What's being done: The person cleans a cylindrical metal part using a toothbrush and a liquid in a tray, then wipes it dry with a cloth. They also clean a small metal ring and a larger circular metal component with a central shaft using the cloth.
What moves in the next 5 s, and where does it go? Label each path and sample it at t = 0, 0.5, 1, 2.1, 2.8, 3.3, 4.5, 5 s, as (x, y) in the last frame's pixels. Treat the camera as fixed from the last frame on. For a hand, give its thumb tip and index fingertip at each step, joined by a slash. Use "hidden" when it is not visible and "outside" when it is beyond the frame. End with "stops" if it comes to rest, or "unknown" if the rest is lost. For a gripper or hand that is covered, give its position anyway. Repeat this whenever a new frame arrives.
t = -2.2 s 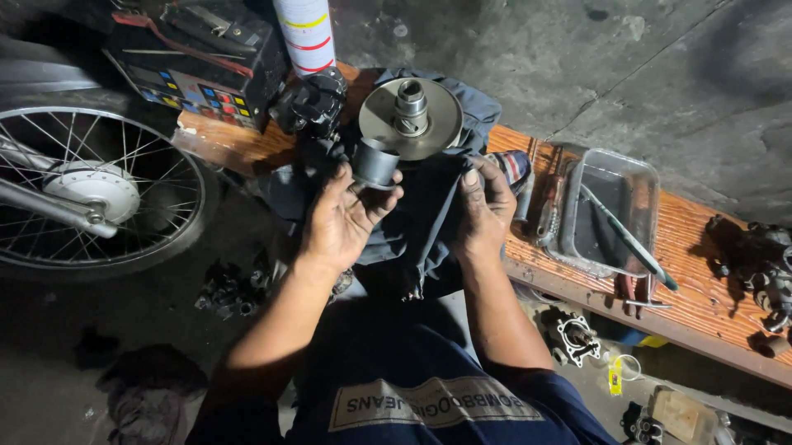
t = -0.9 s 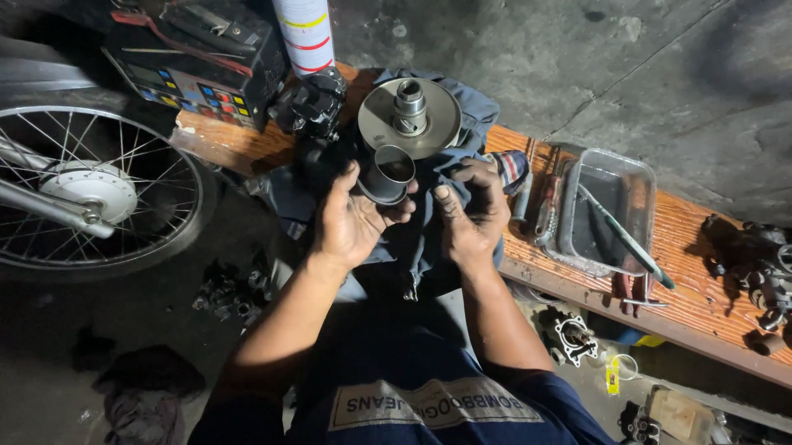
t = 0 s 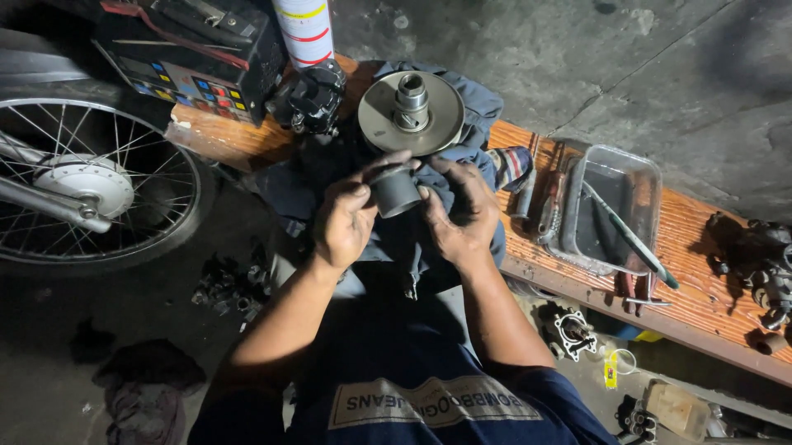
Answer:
cylindrical metal sleeve: (395, 190) (402, 198) (408, 201) (409, 197) (410, 200) (420, 199) (385, 171) (387, 160)
blue-grey cloth: (402, 220) (388, 189) (389, 189) (392, 187) (387, 186) (387, 184) (404, 202) (407, 196)
left hand: (365, 189)/(399, 154) (392, 197)/(412, 146) (415, 196)/(430, 155) (393, 195)/(417, 153) (418, 185)/(431, 147) (426, 205)/(436, 159) (345, 149)/(389, 163) (352, 160)/(390, 170)
right hand: (423, 189)/(436, 165) (430, 198)/(431, 180) (426, 196)/(425, 191) (434, 188)/(435, 187) (427, 189)/(430, 188) (439, 185)/(444, 184) (470, 173)/(478, 164) (457, 182)/(468, 171)

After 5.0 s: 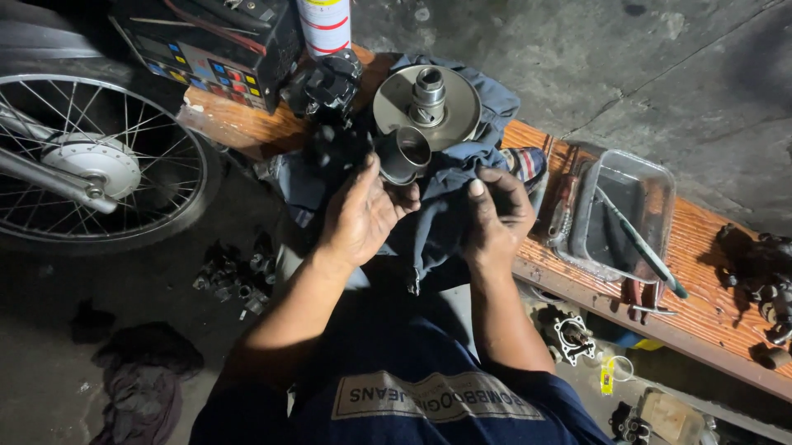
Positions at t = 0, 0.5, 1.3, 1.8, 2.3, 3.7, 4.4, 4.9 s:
cylindrical metal sleeve: (403, 155) (421, 164) (420, 164) (418, 167) (421, 173) (398, 175) (414, 197) (406, 190)
blue-grey cloth: (421, 192) (408, 187) (416, 198) (414, 202) (414, 206) (420, 201) (404, 178) (411, 177)
left hand: (368, 152)/(405, 165) (432, 195)/(397, 142) (402, 187)/(389, 181) (396, 172)/(408, 182) (407, 178)/(417, 172) (409, 196)/(404, 166) (441, 234)/(424, 169) (424, 209)/(419, 177)
right hand: (472, 181)/(484, 170) (434, 200)/(446, 192) (441, 196)/(435, 189) (449, 187)/(435, 188) (452, 186)/(437, 188) (472, 183)/(488, 168) (436, 186)/(441, 173) (442, 204)/(442, 181)

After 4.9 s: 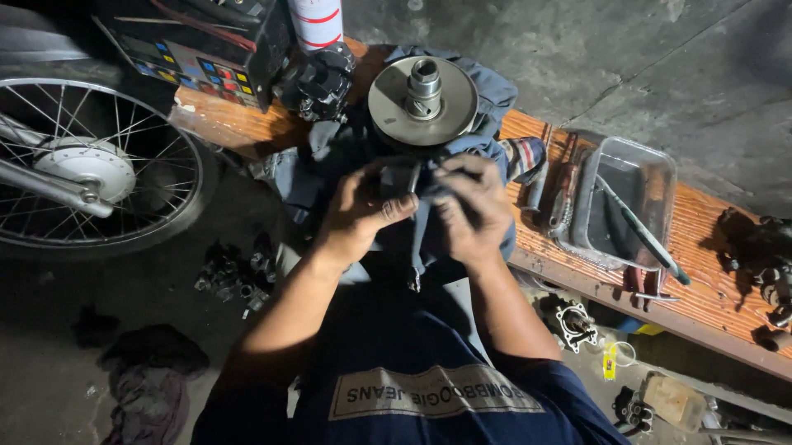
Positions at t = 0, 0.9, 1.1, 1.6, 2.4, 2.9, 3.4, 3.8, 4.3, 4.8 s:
cylindrical metal sleeve: (398, 184) (423, 204) (415, 200) (423, 205) (407, 188) (379, 173) (399, 194) (408, 198) (423, 202) (396, 186)
blue-grey cloth: (402, 171) (396, 173) (395, 173) (395, 172) (395, 170) (415, 190) (398, 176) (395, 174) (392, 171) (415, 171)
left hand: (417, 203)/(412, 169) (450, 219)/(449, 170) (464, 226)/(429, 136) (455, 222)/(448, 169) (434, 208)/(431, 158) (418, 214)/(396, 141) (432, 230)/(415, 166) (423, 212)/(428, 156) (451, 242)/(431, 166) (424, 194)/(410, 163)
right hand: (435, 197)/(434, 174) (417, 225)/(419, 204) (437, 227)/(421, 201) (424, 225)/(428, 191) (422, 205)/(425, 185) (454, 187)/(484, 143) (432, 227)/(421, 178) (434, 199)/(439, 179) (461, 168)/(464, 169) (421, 222)/(414, 192)

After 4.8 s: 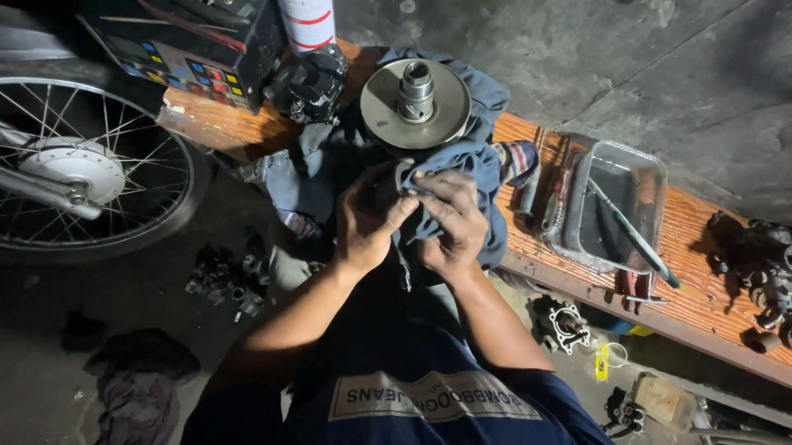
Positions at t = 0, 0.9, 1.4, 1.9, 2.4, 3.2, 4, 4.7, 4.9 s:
cylindrical metal sleeve: (390, 188) (410, 210) (406, 200) (452, 235) (430, 180) (572, 151) (552, 143) (596, 158) (596, 158)
blue-grey cloth: (408, 173) (390, 174) (390, 178) (387, 178) (401, 196) stops
left hand: (418, 196)/(404, 165) (438, 240)/(420, 176) (435, 225)/(415, 160) (463, 249)/(472, 219) (458, 203)/(439, 142) (503, 239)/(512, 182) (515, 262)/(530, 233) (606, 271)/(645, 231) (630, 263)/(662, 229)
right hand: (415, 225)/(409, 194) (424, 192)/(436, 179) (444, 180)/(453, 196) (434, 170)/(445, 172) (507, 193)/(546, 147) (562, 151)/(589, 145) (542, 157)/(581, 134) (677, 277)/(694, 273) (699, 271)/(710, 273)

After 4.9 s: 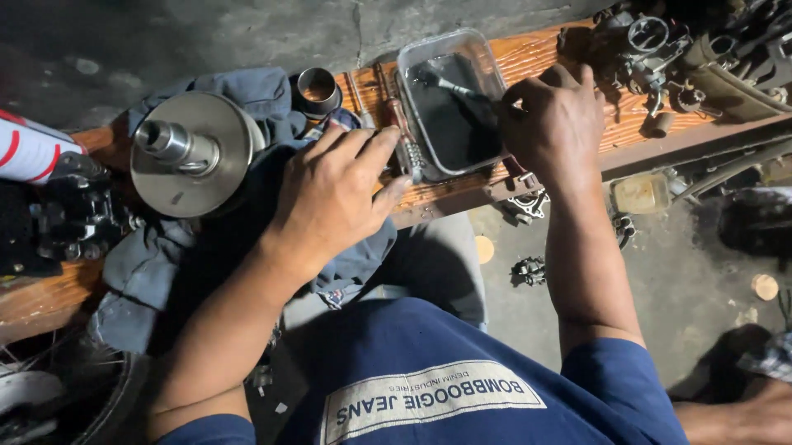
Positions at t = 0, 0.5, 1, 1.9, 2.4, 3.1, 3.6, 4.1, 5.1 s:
small metal ring: hidden hidden hidden (461, 101) (461, 101) (452, 109) (445, 109) (432, 100) (269, 207)
left hand: (403, 176)/(397, 128) (422, 148)/(420, 104) (423, 143)/(420, 107) (449, 111)/(458, 83) (457, 109)/(458, 92) (451, 117)/(449, 99) (442, 119)/(442, 102) (430, 111)/(431, 88) (279, 210)/(269, 190)
right hand: (502, 106)/(513, 100) (475, 112)/(476, 108) (480, 136)/(464, 116) (466, 110)/(469, 97) (464, 106)/(463, 105) (458, 118)/(457, 111) (456, 116)/(468, 115) (453, 136)/(461, 105) (328, 222)/(315, 188)

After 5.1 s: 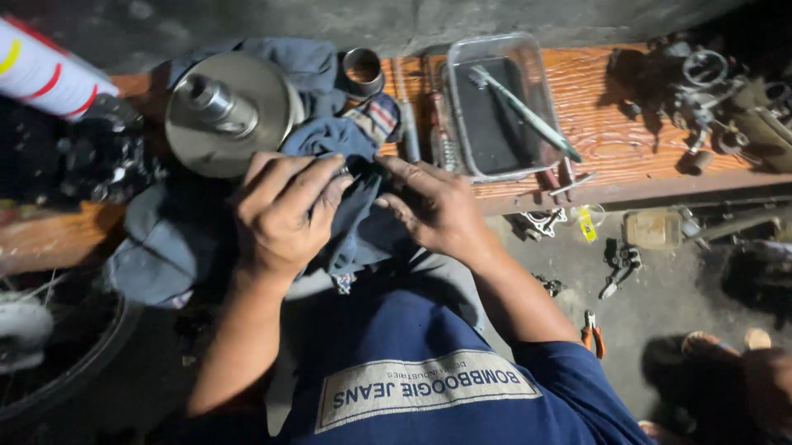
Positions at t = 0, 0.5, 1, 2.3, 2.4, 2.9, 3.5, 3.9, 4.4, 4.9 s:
blue-grey cloth: (260, 198) (228, 198) (244, 187) (245, 180) stops
left hand: (351, 176)/(347, 154) (272, 202)/(289, 193) (247, 204)/(267, 196) (248, 195)/(249, 189) (250, 194)/(250, 191) (247, 191)/(243, 179) (249, 198)/(240, 191) (252, 191)/(244, 184) (241, 197)/(249, 178) (251, 194)/(253, 179)
right hand: (383, 200)/(381, 165) (306, 197)/(307, 170) (296, 180)/(307, 165) (298, 170)/(303, 156) (303, 175)/(307, 159) (291, 166)/(299, 153) (294, 181)/(306, 155) (296, 161)/(314, 160) (289, 174)/(301, 141) (296, 165)/(299, 151)

